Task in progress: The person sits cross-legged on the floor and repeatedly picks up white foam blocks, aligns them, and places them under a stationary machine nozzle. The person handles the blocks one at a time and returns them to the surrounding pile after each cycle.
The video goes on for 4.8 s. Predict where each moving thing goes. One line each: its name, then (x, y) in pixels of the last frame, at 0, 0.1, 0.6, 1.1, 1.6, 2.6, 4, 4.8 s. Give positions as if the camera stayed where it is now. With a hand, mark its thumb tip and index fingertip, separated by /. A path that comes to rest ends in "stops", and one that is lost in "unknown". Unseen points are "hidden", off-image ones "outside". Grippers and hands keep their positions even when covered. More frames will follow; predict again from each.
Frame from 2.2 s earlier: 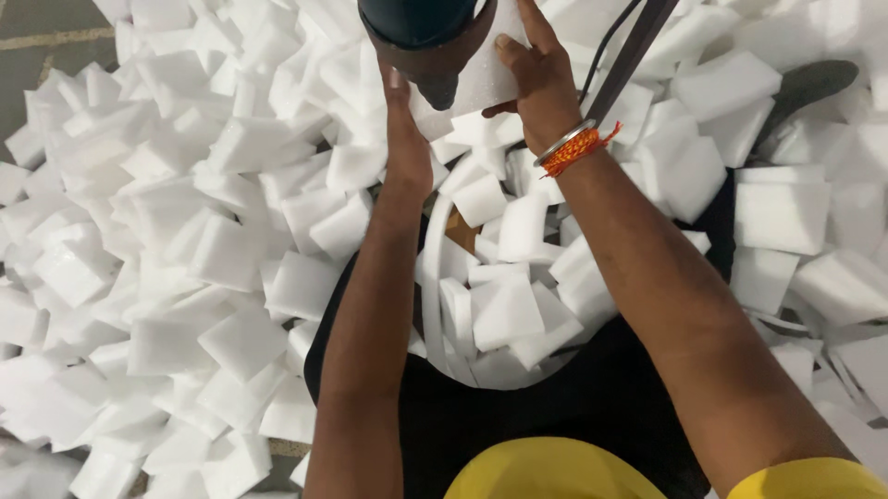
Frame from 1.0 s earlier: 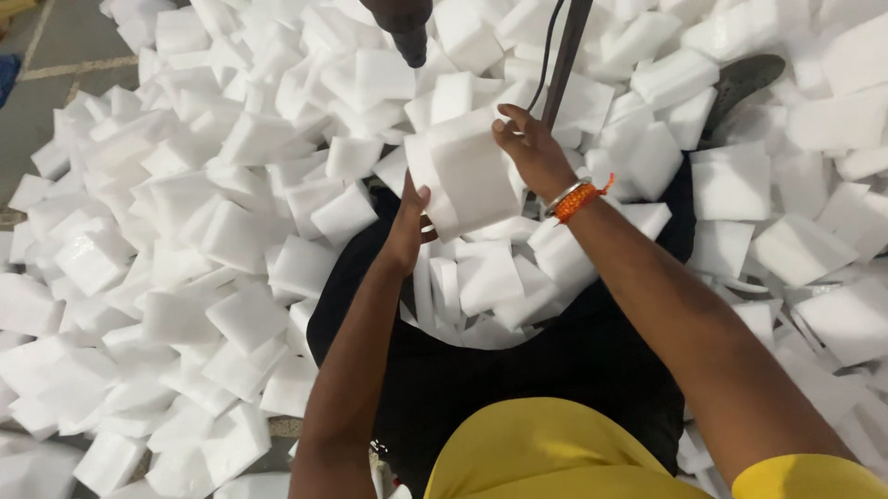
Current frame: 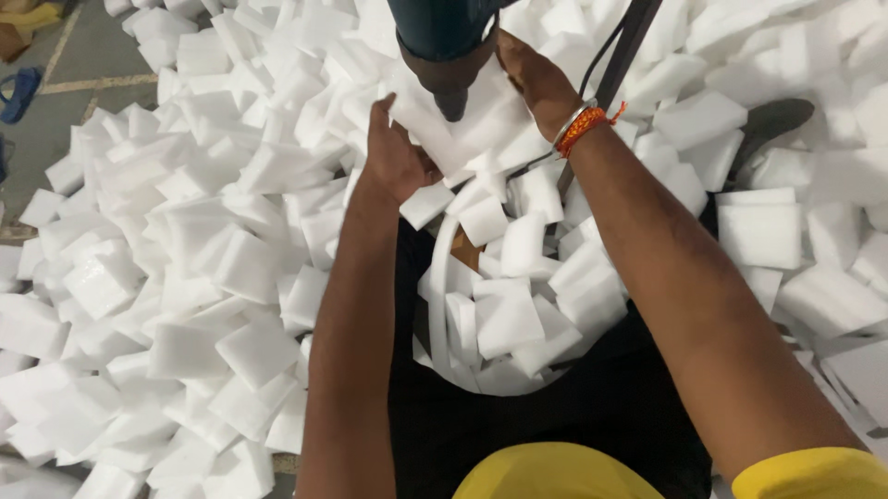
white foam block assembly: (461, 122) (459, 116) (452, 150) (412, 341) hidden hidden hidden hidden
left hand: (391, 97)/(427, 102) (385, 87)/(425, 89) (394, 151)/(434, 143) (392, 377)/(391, 347) (209, 434)/(211, 425) (458, 324)/(444, 301) unknown
right hand: (506, 47)/(488, 30) (510, 40)/(488, 23) (502, 119)/(494, 86) (449, 335)/(440, 286) (521, 310)/(515, 303) (598, 348)/(591, 314) outside outside

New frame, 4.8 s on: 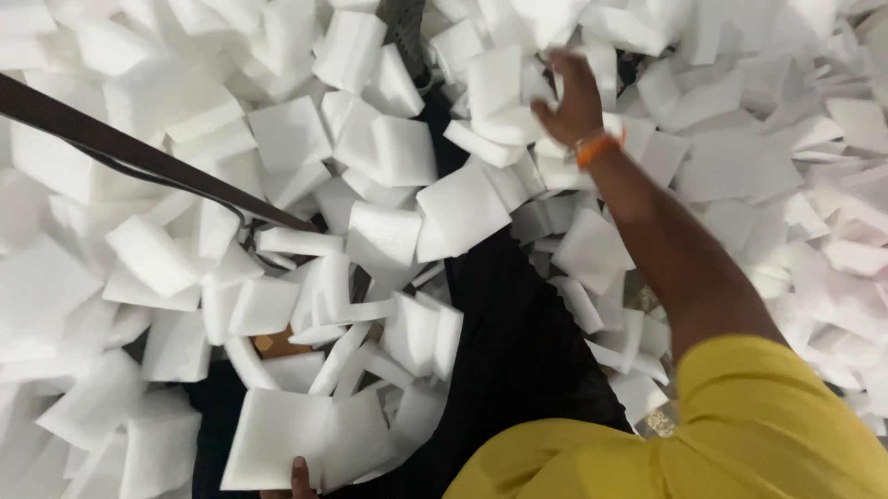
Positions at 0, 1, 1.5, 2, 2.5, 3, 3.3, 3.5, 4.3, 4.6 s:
white square foam block: hidden (294, 424) (283, 448) (271, 444) outside outside (264, 462) (209, 445) (19, 475) (111, 453)
white square foam block: hidden (439, 317) (426, 394) (316, 411) (310, 447) (311, 449) (289, 428) (228, 409) (56, 402) (139, 407)
right hand: (531, 104)/(549, 58) (498, 300)/(445, 298) (466, 419)/(406, 389) (357, 441)/(334, 348) (341, 448)/(321, 376) (342, 445)/(318, 382) (314, 422)/(289, 366) (249, 398)/(223, 349) (79, 390)/(31, 324) (156, 394)/(127, 333)

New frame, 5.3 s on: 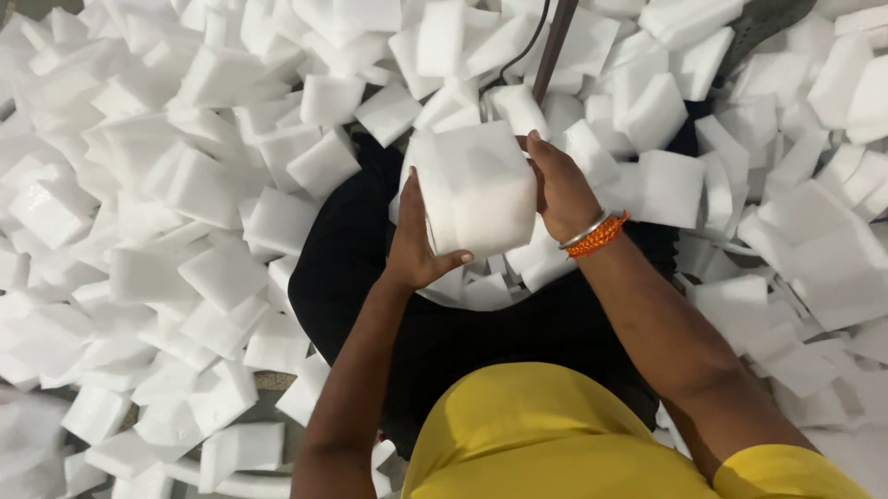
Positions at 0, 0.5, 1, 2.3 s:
white square foam block: (436, 194) (436, 194) (445, 184) (412, 98)
white square foam block: (486, 187) (490, 183) (493, 174) (468, 80)
left hand: (478, 260)/(415, 171) (476, 223)/(414, 162) (460, 197)/(422, 155) (405, 108)/(384, 63)
right hand: (533, 140)/(498, 142) (506, 195)/(531, 135) (505, 171)/(527, 125) (478, 76)/(502, 14)

